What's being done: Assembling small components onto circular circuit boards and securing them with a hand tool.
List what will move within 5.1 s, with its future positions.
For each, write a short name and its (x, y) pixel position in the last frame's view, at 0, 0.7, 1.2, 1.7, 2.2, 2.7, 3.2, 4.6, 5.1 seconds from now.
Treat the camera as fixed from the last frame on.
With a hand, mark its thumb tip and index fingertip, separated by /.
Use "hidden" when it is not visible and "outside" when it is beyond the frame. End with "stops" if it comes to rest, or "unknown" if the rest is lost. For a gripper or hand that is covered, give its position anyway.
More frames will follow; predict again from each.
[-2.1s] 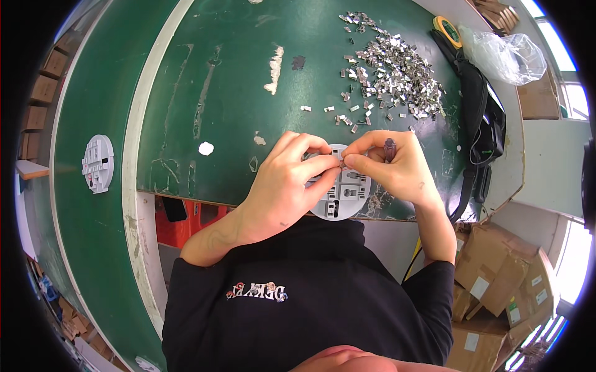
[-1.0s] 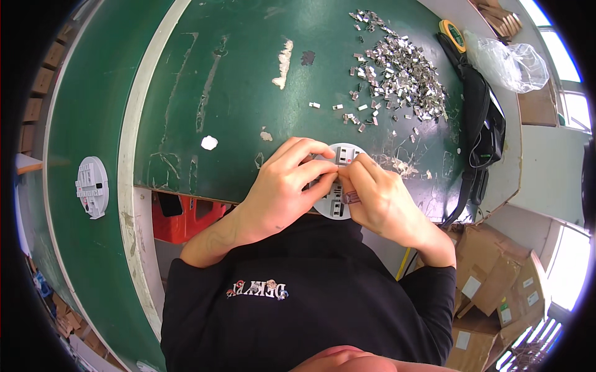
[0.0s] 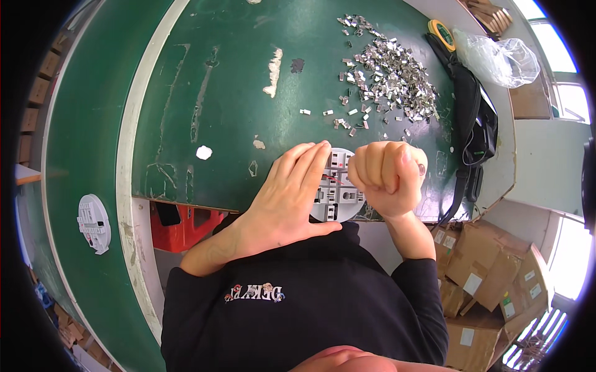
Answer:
round grey plastic board: (332, 184) (336, 182) (334, 174) (332, 169) (332, 168) (331, 165) (329, 165) (330, 172) (303, 169)
small purple-handled screwdriver: (391, 170) (353, 106) (377, 143) (399, 172) (383, 183) (374, 183) (358, 175) (377, 169) (435, 164)
small silver metal clip: (304, 113) (304, 113) (332, 139) (351, 159) (341, 162) (339, 159) (330, 161) hidden hidden
left hand: (336, 219)/(331, 147) (335, 219)/(330, 146) (326, 163)/(319, 126) (329, 165)/(335, 157) (328, 165)/(332, 160) (325, 164)/(334, 158) (319, 165)/(325, 158) (330, 204)/(332, 130) (302, 205)/(290, 125)
right hand: (386, 150)/(392, 191) (329, 99)/(326, 99) (344, 144)/(337, 135) (360, 168)/(357, 162) (352, 169)/(351, 164) (350, 169)/(350, 165) (352, 170)/(343, 162) (376, 152)/(378, 187) (443, 145)/(432, 174)

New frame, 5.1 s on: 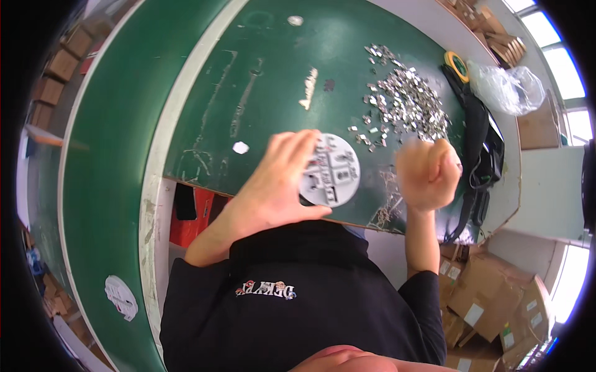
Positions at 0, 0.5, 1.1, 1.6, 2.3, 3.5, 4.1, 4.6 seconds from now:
round grey plastic board: (326, 170) (134, 71) (136, 82) stops
round grey plastic board: hidden hidden outside outside (285, 65) (364, 186) stops
round grey plastic board: hidden hidden outside outside (269, 90) stops
small purple-handled screwdriver: (433, 167) (426, 160) (430, 152) (437, 145) (435, 144) (424, 188) (412, 188) (403, 181)
small silver metal clip: hidden hidden hidden hidden hidden (386, 182) (370, 185) (363, 179)
left hand: (321, 203)/(320, 132) (178, 52)/(150, 44) outside outside (217, 108)/(233, 101) (344, 225)/(355, 168) (347, 188)/(353, 181) (349, 186)/(356, 180)
right hand: (439, 150)/(432, 177) (419, 138)/(423, 168) (421, 128)/(429, 153) (435, 128)/(438, 148) (409, 136)/(410, 144) (391, 189)/(390, 185) (376, 193)/(373, 186) (370, 184)/(366, 180)

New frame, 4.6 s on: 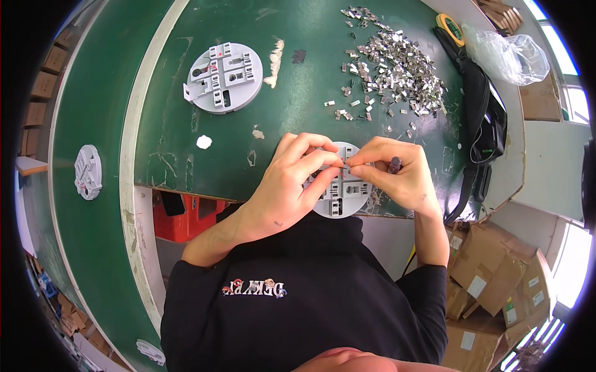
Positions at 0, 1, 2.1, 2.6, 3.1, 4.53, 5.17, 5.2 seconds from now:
round grey plastic board: (338, 179) (335, 179) (330, 178) (333, 178) hidden (331, 171) stops
small purple-handled screwdriver: (394, 166) (394, 157) (355, 195) (398, 159) (373, 164) (392, 186) (366, 190) (366, 190)
small silver metal clip: hidden hidden hidden hidden hidden (346, 175) (335, 171) (335, 171)
left hand: (331, 174)/(338, 167) (338, 177)/(342, 172) (322, 179)/(332, 168) (337, 212)/(339, 148) unknown
right hand: (355, 171)/(350, 167) (354, 169)/(352, 165) (350, 181)/(341, 177) (437, 136)/(391, 177) (396, 145)/(367, 183) (355, 184)/(353, 176) (348, 179)/(344, 172) (348, 178)/(343, 172)

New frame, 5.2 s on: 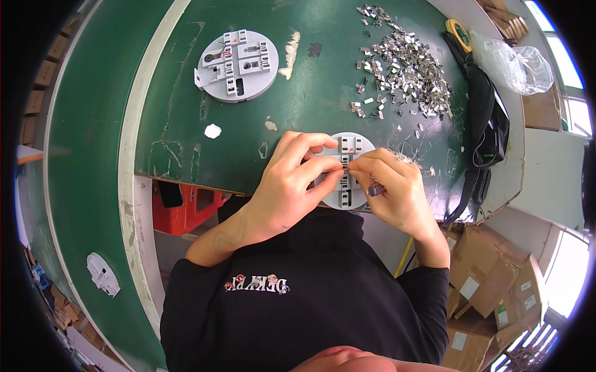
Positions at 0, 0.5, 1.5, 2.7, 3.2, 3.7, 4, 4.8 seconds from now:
round grey plastic board: (345, 170) (345, 168) (344, 171) (90, 119) stops
round grey plastic board: (237, 66) (237, 66) (237, 66) (237, 66) (278, 98) (343, 170) (346, 172) (347, 174)
small purple-handled screwdriver: (376, 189) (369, 172) (396, 180) (379, 124) (403, 125) (408, 158) (399, 157) (391, 154)
small silver metal clip: hidden hidden hidden (359, 116) (371, 114) (367, 151) (364, 155) (352, 158)
left hand: (333, 172)/(339, 166) (331, 168)/(336, 160) (344, 202)/(349, 135) (236, 93)/(182, 56) (280, 144)/(244, 65) (335, 199)/(326, 139) (340, 172)/(345, 145) (343, 170)/(348, 165)
right hand: (358, 176)/(355, 169) (360, 174)/(353, 164) (411, 158)/(393, 195) (369, 124)/(369, 117) (378, 124)/(381, 118) (376, 160)/(373, 153) (374, 159)/(372, 156) (360, 161)/(358, 162)

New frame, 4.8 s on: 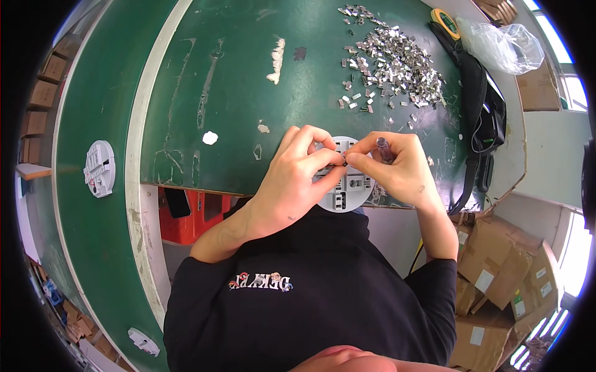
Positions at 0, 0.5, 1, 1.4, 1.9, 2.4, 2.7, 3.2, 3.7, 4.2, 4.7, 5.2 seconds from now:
round grey plastic board: (342, 174) (341, 172) (339, 171) (337, 171) (339, 170) (341, 168) (340, 168) (338, 164) (337, 153) stops
small purple-handled screwdriver: (384, 149) (385, 154) (367, 180) (355, 189) (353, 182) (400, 140) (384, 146) (429, 138) (396, 119) (394, 159) (390, 175) (379, 177)
small silver metal clip: hidden hidden hidden hidden hidden hidden hidden hidden (368, 106) (348, 156) (352, 155) (344, 154)
left hand: (338, 171)/(342, 165) (333, 169)/(338, 161) (327, 167)/(333, 159) (328, 167)/(332, 161) (322, 168)/(332, 161) (341, 204)/(343, 135) (339, 205)/(338, 135) (339, 200)/(336, 132) (338, 180)/(335, 120) (336, 165)/(340, 154) (332, 157)/(337, 148) (332, 156)/(336, 149)
right hand: (352, 160)/(351, 161) (359, 162)/(357, 161) (356, 173)/(348, 161) (354, 175)/(342, 160) (354, 173)/(342, 166) (393, 118)/(398, 153) (381, 122)/(385, 164) (425, 113)/(418, 145) (377, 116)/(373, 112) (355, 163)/(353, 157) (360, 164)/(359, 160) (352, 162)/(351, 158)

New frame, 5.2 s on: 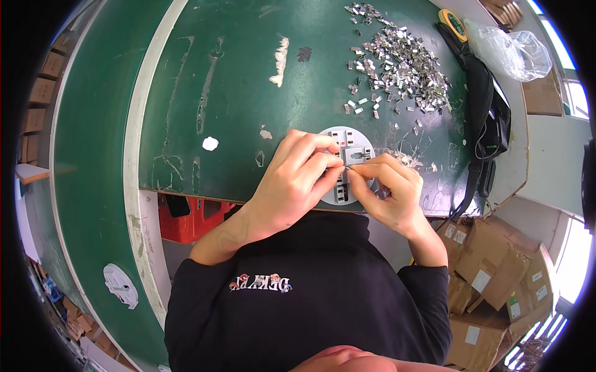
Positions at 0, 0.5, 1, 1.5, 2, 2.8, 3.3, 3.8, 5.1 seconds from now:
round grey plastic board: (343, 166) (340, 167) (334, 171) (332, 175) (333, 179) (323, 185) (52, 183) stops
small purple-handled screwdriver: (383, 192) (371, 185) (342, 185) (343, 188) (397, 181) (434, 155) (421, 142) (424, 146) (431, 158)
left hand: (334, 169)/(340, 163) (328, 169)/(331, 164) (325, 170)/(329, 163) (325, 170)/(331, 162) (336, 193)/(347, 155) (324, 202)/(325, 134) (118, 101)/(77, 123) (177, 133)/(159, 120) (166, 17)/(157, 11)
right hand: (355, 175)/(355, 172) (359, 169)/(353, 166) (358, 176)/(352, 173) (355, 170)/(352, 176) (398, 165)/(399, 200) (446, 136)/(432, 163) (424, 110)/(421, 140) (428, 112)/(426, 142) (458, 133)/(449, 158)

